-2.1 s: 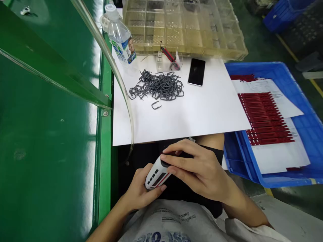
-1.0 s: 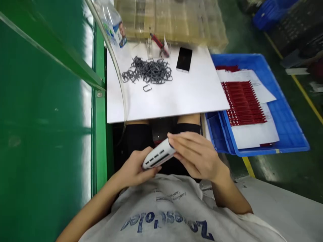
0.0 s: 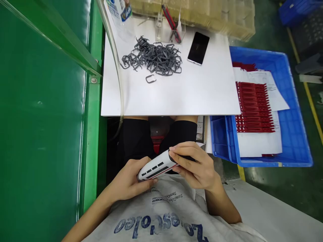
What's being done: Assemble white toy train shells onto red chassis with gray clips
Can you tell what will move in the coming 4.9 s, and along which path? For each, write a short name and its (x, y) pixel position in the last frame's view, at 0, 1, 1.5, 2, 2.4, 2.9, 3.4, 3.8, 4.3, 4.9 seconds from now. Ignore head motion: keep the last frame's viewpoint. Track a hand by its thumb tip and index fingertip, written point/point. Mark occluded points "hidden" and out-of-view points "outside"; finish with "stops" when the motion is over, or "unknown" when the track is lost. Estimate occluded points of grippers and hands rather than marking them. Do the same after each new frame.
white toy train car with red stripe: (157, 166) (143, 145) (48, 153) (29, 178) hidden hidden hidden hidden hidden hidden
red train chassis: hidden hidden hidden hidden hidden (262, 127) (291, 89) (212, 83) (184, 92) (172, 89)
left hand: (157, 178)/(150, 176) (142, 157)/(138, 154) (62, 154)/(31, 180) (49, 169)/(27, 181) (173, 108)/(161, 118) (171, 107)/(159, 113) (172, 107)/(160, 113) (169, 107)/(159, 115) (171, 118)/(177, 103) (166, 105)/(167, 88)
right hand: (175, 167)/(168, 153) (148, 144)/(141, 124) (189, 100)/(186, 96) (188, 99)/(187, 97) (205, 95)/(203, 91) (262, 134)/(254, 132) (314, 106)/(301, 96) (236, 87)/(222, 85) (192, 85)/(198, 74) (177, 86)/(177, 85)

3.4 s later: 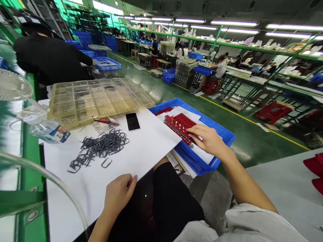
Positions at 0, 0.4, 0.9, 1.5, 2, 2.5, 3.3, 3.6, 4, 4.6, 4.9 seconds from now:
red train chassis: (178, 132) (146, 148) (137, 157) (127, 161) (120, 165) (119, 167) (118, 168) stops
left hand: (134, 175)/(128, 189) (132, 178)/(128, 191) (140, 182)/(137, 168) (130, 176)/(123, 163) (135, 175)/(124, 161) (133, 176)/(125, 162) (132, 177)/(127, 163) (132, 177)/(126, 163) (132, 177)/(125, 162) (131, 175)/(122, 164) (131, 176)/(122, 164)
right hand: (190, 134)/(184, 131) (158, 144)/(152, 146) (139, 149)/(139, 140) (130, 156)/(131, 154) (143, 115)/(147, 113) (146, 117)/(150, 116) stops

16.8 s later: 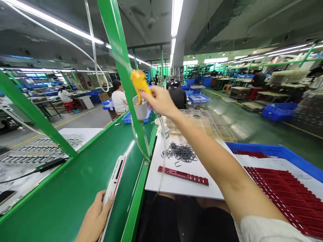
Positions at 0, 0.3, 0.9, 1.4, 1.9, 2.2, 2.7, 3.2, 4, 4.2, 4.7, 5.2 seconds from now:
white toy train shell with red stripe: (112, 195) (132, 228) (165, 229) (162, 225) (163, 226) (162, 227) (151, 231) (154, 228) (195, 211) (203, 184) (204, 176) (205, 177)
red train chassis: (183, 175) (183, 175) (183, 175) (183, 175) (183, 175) (183, 175) (183, 175) (183, 175) (205, 186) (204, 186) (201, 184) (202, 183)
yellow air blow gun: (141, 83) (244, 162) outside outside outside outside (227, 193) (142, 92) hidden hidden hidden hidden
left hand: (113, 192)/(113, 195) (125, 216)/(141, 213) (164, 230)/(171, 236) (160, 226)/(166, 233) (161, 227)/(166, 233) (161, 226)/(167, 234) (147, 215)/(158, 223) (146, 222)/(154, 219) (187, 220)/(187, 204) (193, 190)/(193, 179) (199, 181)/(197, 171) (198, 178)/(199, 170)
right hand: (133, 86)/(143, 93) (209, 213)/(207, 209) outside outside outside outside (200, 191)/(203, 189) (136, 101)/(140, 93) (223, 187)/(218, 180) (220, 187)/(217, 172) (226, 185)/(222, 171) (226, 186)/(223, 173)

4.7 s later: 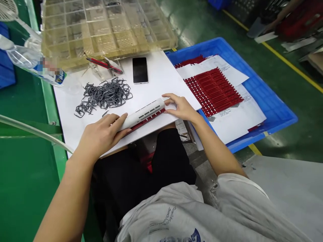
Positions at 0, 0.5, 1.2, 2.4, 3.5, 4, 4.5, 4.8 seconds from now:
white toy train shell with red stripe: (137, 117) (140, 116) (141, 117) (124, 188) (113, 198) (58, 210) (85, 205) (101, 191)
red train chassis: (143, 122) (144, 121) hidden (127, 196) (117, 204) (67, 205) (88, 205) (104, 191)
gray U-shaped clip: (105, 114) (105, 114) (105, 114) (105, 114) (105, 114) (105, 114) (103, 120) (83, 163)
left hand: (130, 128)/(127, 115) (129, 125)/(130, 112) (132, 126)/(132, 114) (100, 205)/(102, 186) (85, 226)/(78, 201) (82, 203)/(81, 201) (83, 204)/(102, 192) (105, 196)/(112, 190)
right hand: (164, 113)/(160, 98) (164, 113)/(161, 100) (164, 115)/(160, 96) (154, 183)/(147, 161) (142, 197)/(148, 171) (106, 200)/(108, 184) (96, 123)/(96, 125) (68, 171)/(57, 173)

